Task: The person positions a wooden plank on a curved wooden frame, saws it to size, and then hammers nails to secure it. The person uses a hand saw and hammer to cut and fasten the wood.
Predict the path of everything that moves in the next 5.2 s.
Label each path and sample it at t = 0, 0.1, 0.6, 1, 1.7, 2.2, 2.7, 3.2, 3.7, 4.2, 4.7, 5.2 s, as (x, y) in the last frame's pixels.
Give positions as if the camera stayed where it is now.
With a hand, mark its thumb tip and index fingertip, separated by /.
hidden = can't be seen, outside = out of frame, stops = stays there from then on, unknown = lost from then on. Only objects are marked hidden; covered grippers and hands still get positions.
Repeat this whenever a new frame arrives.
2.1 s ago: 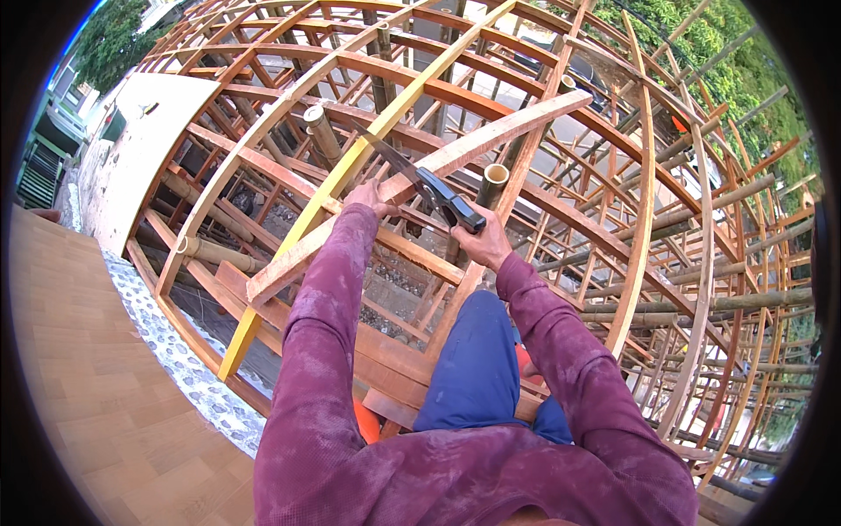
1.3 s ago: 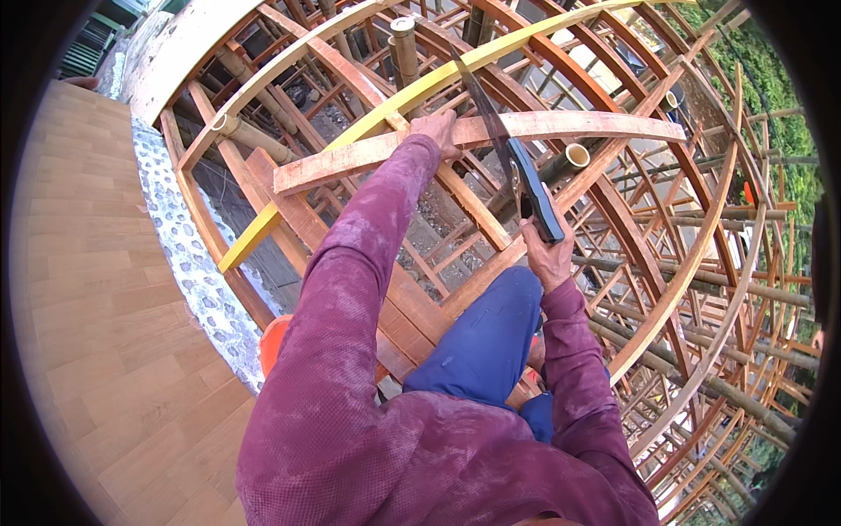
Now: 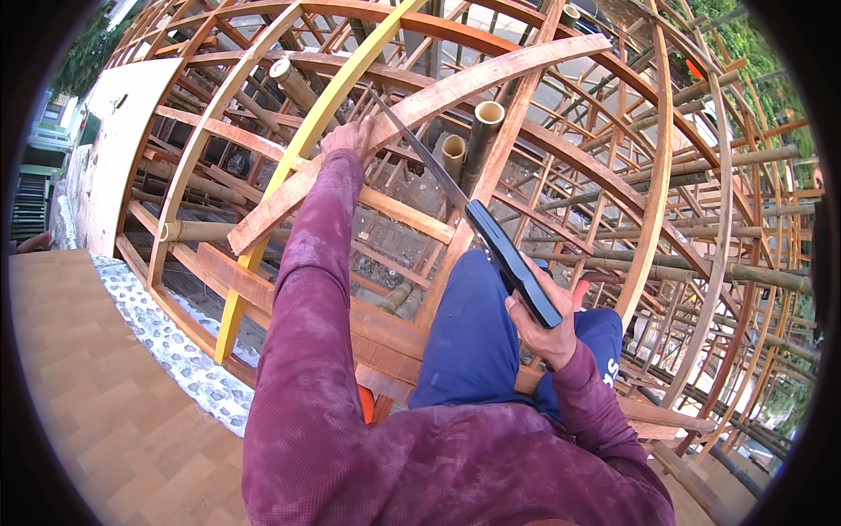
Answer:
hand saw with black handle: (473, 210) (487, 220) (510, 237) (492, 224) (493, 226) (485, 225) (483, 227) (487, 233) (484, 235) (494, 240) stops
left hand: (376, 116)/(361, 126) (378, 124)/(359, 133) (395, 131)/(370, 135) (394, 121)/(370, 141) (391, 126)/(370, 149) stops
right hand: (514, 300)/(521, 254) (524, 313)/(534, 266) (543, 331)/(556, 284) (528, 312)/(536, 266) (531, 308)/(529, 265) (526, 307)/(523, 255) (519, 304)/(516, 251) (525, 313)/(523, 262) (519, 308)/(515, 258) (529, 317)/(526, 270) stops

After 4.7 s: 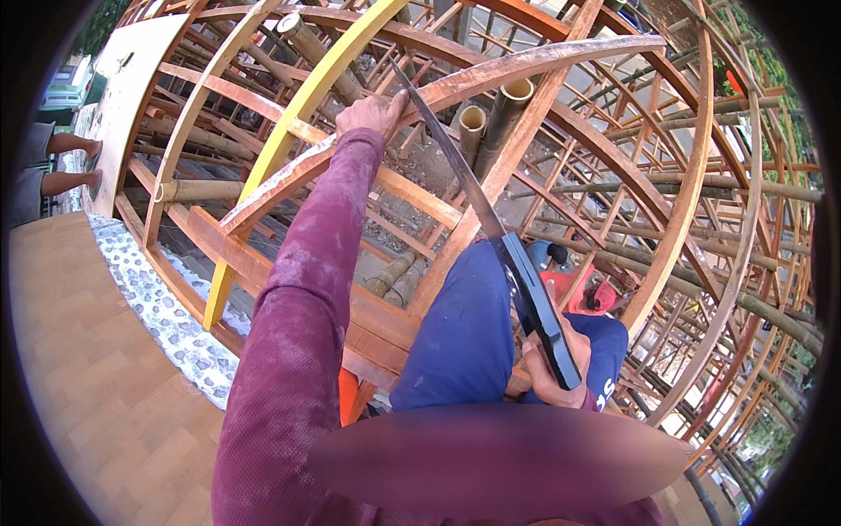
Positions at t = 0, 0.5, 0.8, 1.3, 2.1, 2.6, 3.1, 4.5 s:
hand saw with black handle: (503, 238) (502, 237) (449, 112) (446, 117) (525, 209) (488, 196) (490, 209) (463, 150)
paint-stained wooden plank: (398, 112) (397, 113) (412, 105) (415, 109) (410, 116) stops
left hand: (404, 96)/(382, 115) (404, 96)/(380, 117) (417, 89)/(392, 108) (416, 90)/(393, 109) (426, 141)/(392, 108) (420, 96)/(396, 111) stops
right hand: (530, 330)/(536, 276) (529, 327)/(534, 276) (487, 210)/(491, 160) (487, 206)/(490, 159) (544, 325)/(557, 289) (516, 296)/(531, 246) (520, 310)/(531, 257) (504, 264)/(508, 208)

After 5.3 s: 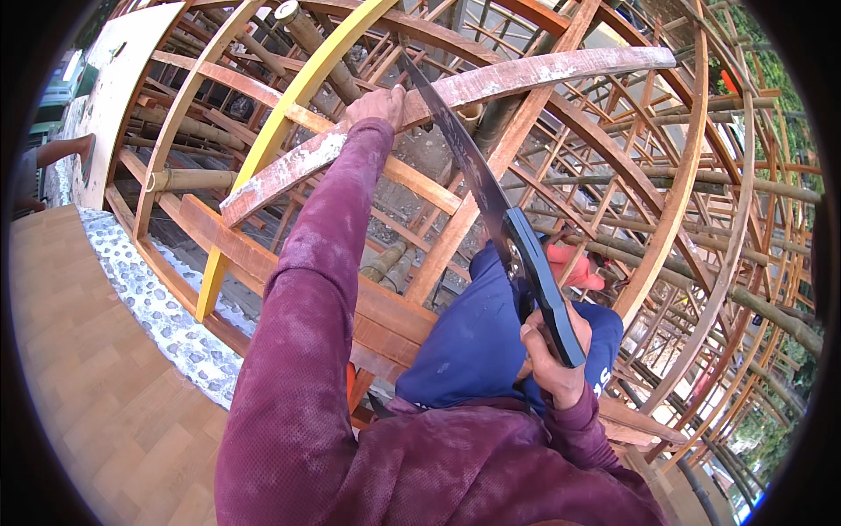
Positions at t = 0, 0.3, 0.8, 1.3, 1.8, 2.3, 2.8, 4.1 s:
hand saw with black handle: (499, 217) (465, 126) (474, 154) (487, 198) (500, 228) (462, 128) (463, 125) (391, 156)
paint-stained wooden plank: (405, 112) (418, 105) (411, 110) (410, 108) (413, 108) (424, 108) (430, 101) (346, 144)
left hand: (398, 86)/(386, 103) (409, 86)/(396, 101) (405, 87)/(394, 100) (401, 84)/(390, 98) (398, 88)/(388, 101) (416, 83)/(406, 98) (420, 79)/(408, 95) (325, 125)/(324, 141)
right hand: (525, 305)/(525, 276) (498, 227)/(500, 211) (500, 255)/(504, 238) (511, 294)/(514, 272) (515, 314)/(516, 290) (494, 214)/(495, 212) (489, 212)/(493, 199) (450, 236)/(442, 183)

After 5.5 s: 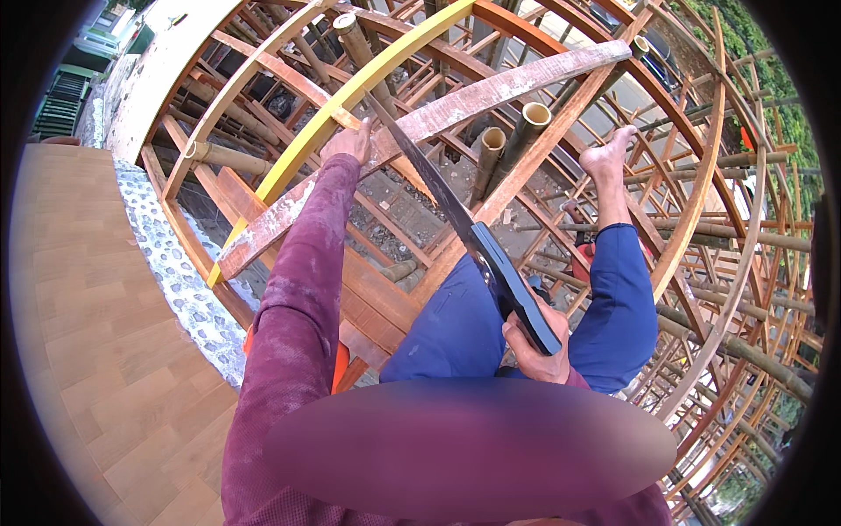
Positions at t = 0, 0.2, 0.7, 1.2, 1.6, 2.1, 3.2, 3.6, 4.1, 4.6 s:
hand saw with black handle: (473, 231) (399, 160) (393, 187) (396, 182) (443, 142) (505, 234) (330, 187) (329, 196) stops
paint-stained wooden plank: (376, 149) (350, 158) (351, 174) (301, 236) (295, 173) (252, 201) (203, 242) (141, 215) (598, 225) (622, 295)
left hand: (358, 122)/(346, 142) (346, 128)/(335, 149) (338, 147)/(329, 169) (329, 143)/(326, 164) (266, 127)/(287, 141) (215, 169)/(246, 162) (125, 188)/(174, 184) unknown
right hand: (502, 315)/(499, 269) (454, 235)/(449, 217) (440, 281)/(443, 235) (443, 268)/(441, 220) (471, 225)/(471, 186) (550, 334)/(552, 290) (331, 276)/(322, 256) (355, 290)/(369, 217) (625, 322)/(661, 282) (609, 385)/(604, 335)

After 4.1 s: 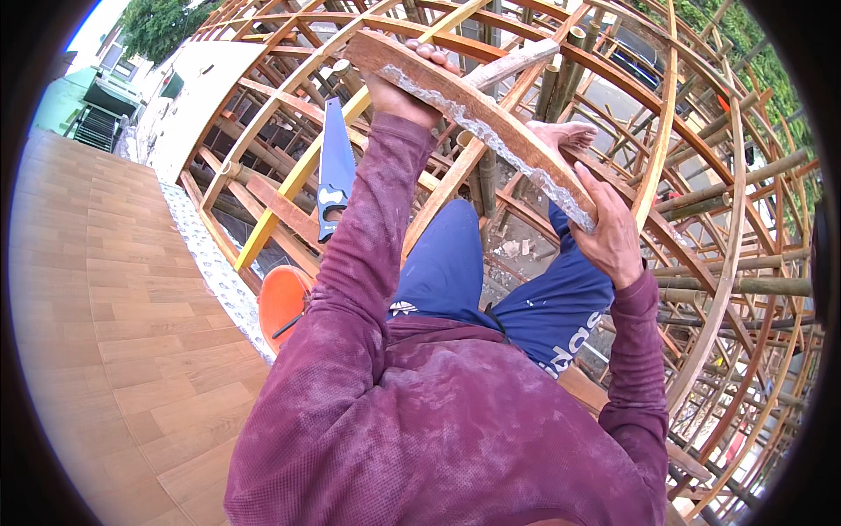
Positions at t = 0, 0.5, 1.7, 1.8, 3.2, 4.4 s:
paint-stained wooden plank: (480, 116) (554, 191) (536, 198) (536, 199) (561, 182) (584, 215)
hammer with dark metal handle: hidden hidden (308, 355) (308, 355) (234, 190) (486, 290)
left hand: (353, 51)/(403, 50) (494, 121)/(537, 137) (284, 308)/(276, 313) (294, 323)/(284, 328) (237, 200)/(231, 216) (373, 257)/(374, 233)
right hand: (571, 219)/(578, 162) (570, 279)/(563, 245) (554, 254)/(530, 237) (553, 254)/(529, 237) (547, 279)/(533, 224) (547, 287)/(543, 253)

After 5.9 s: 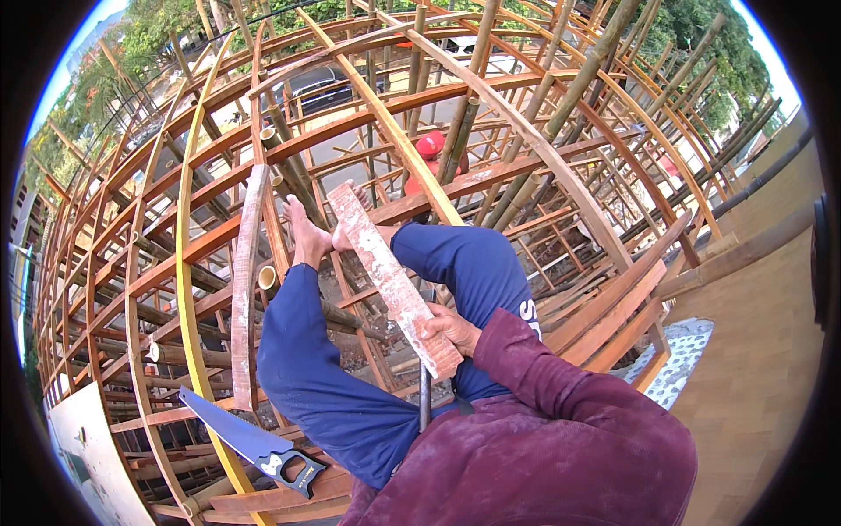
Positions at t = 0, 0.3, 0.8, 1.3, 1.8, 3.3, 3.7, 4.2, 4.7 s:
paint-stained wooden plank: (392, 280) (375, 282) (374, 251) (405, 300) (410, 254) (409, 325) (411, 317) stops
hammer with dark metal handle: (426, 392) (426, 392) (426, 392) (426, 392) (626, 255) (582, 322) (576, 338) (569, 313) (489, 194)
left hand: (326, 194)/(303, 183) (321, 211)/(296, 197) (326, 343)/(275, 290) (417, 330)/(440, 284) (433, 241)/(402, 214) (422, 334)/(424, 301) (413, 323)/(416, 300) (408, 323)/(413, 299) (413, 320)/(421, 299)
right hand: (426, 333)/(405, 311) (414, 339)/(392, 314) (466, 339)/(435, 286) (501, 361)/(469, 316) (645, 200)/(623, 186) (562, 284)/(552, 268) (562, 305)/(579, 269) (554, 287)/(544, 270) (486, 209)/(466, 192)

